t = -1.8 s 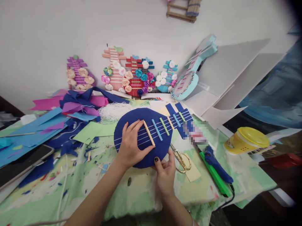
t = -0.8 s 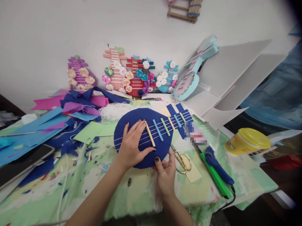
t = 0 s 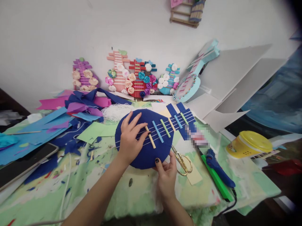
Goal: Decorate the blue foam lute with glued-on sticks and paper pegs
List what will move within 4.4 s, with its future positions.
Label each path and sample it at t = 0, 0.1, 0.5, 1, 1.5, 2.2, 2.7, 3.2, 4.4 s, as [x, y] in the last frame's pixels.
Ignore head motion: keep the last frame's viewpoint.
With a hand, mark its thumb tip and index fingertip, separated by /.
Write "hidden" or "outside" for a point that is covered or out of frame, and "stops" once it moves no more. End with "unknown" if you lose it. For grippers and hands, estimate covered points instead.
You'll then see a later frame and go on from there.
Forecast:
blue foam lute: [149, 136] [149, 136] [148, 137] [146, 138] [148, 137] [147, 137] [142, 137] [140, 132] [142, 134]
left hand: [148, 131]/[149, 126] [148, 128]/[150, 126] [146, 125]/[148, 126] [135, 120]/[139, 122] [143, 132]/[144, 132] [146, 131]/[148, 132] [130, 123]/[124, 117] [127, 129]/[126, 125] [130, 131]/[129, 125]
right hand: [158, 158]/[168, 147] [158, 158]/[168, 147] [156, 159]/[165, 148] [156, 160]/[165, 148] [157, 159]/[166, 149] [156, 160]/[165, 148] [160, 150]/[165, 140] unknown

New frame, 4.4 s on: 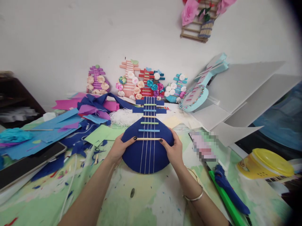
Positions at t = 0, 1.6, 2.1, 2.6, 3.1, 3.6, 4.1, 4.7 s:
left hand: [137, 137]/[135, 132] [134, 138]/[132, 133] [134, 139]/[132, 135] [136, 141]/[132, 134] [138, 142]/[130, 134] [140, 143]/[129, 138] [135, 140]/[125, 137] [132, 140]/[131, 133]

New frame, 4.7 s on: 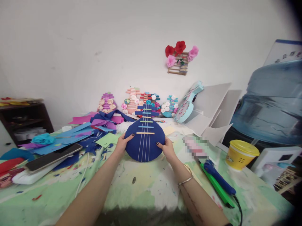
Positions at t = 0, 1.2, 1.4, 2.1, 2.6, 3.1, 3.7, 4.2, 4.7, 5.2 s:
blue foam lute: [145, 135] [145, 136] [145, 136] [145, 136] [145, 136] [145, 136] [148, 136] [146, 140] stops
left hand: [135, 135]/[134, 132] [136, 137]/[134, 133] [136, 137]/[134, 133] [135, 137]/[134, 133] [135, 137]/[134, 133] [135, 137]/[134, 133] [134, 136]/[134, 138] [126, 141]/[128, 139] [120, 141]/[120, 137] [97, 136]/[94, 133]

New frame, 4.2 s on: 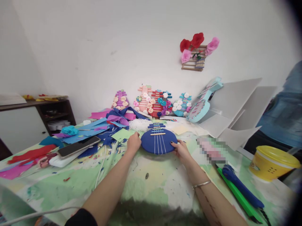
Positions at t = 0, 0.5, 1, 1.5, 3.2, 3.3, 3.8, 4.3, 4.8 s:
blue foam lute: [159, 138] [158, 138] [157, 140] [158, 140] [158, 140] [158, 140] [158, 140] [164, 135] [162, 134]
light green paper piece: [121, 135] [121, 135] [116, 133] [111, 120] [119, 131] [119, 131] [119, 131] [123, 133] [125, 120]
left hand: [138, 138]/[140, 135] [133, 137]/[133, 133] [112, 131]/[110, 128] [106, 122]/[105, 120] [95, 131]/[95, 130] [94, 129]/[94, 128] [110, 125]/[108, 124] [121, 135]/[119, 130] [122, 118]/[120, 118]

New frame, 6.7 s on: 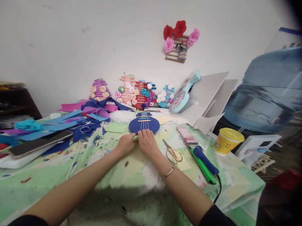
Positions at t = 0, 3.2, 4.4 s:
light green paper piece: [136, 137] [141, 155] [138, 147]
left hand: [138, 140]/[135, 141] [142, 121]/[136, 122] [136, 154]/[137, 149]
right hand: [141, 137]/[139, 134] [148, 121]/[154, 121] [146, 148]/[143, 150]

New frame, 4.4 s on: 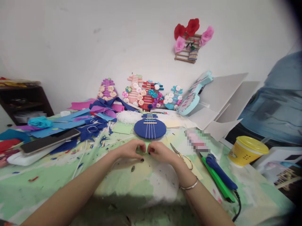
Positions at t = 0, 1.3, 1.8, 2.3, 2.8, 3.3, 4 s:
light green paper piece: [144, 151] [146, 149] [147, 147] [147, 147] [147, 145] stops
left hand: [143, 159]/[144, 154] [138, 153]/[140, 156] [138, 152]/[139, 155] [138, 154]/[137, 155] [140, 153]/[138, 154] [140, 152]/[138, 153] [138, 149]/[136, 153]
right hand: [154, 153]/[150, 155] [155, 152]/[152, 154] [156, 152]/[154, 153] [159, 153]/[155, 153] [159, 150]/[156, 153] [154, 149]/[152, 150] [155, 152]/[151, 152]

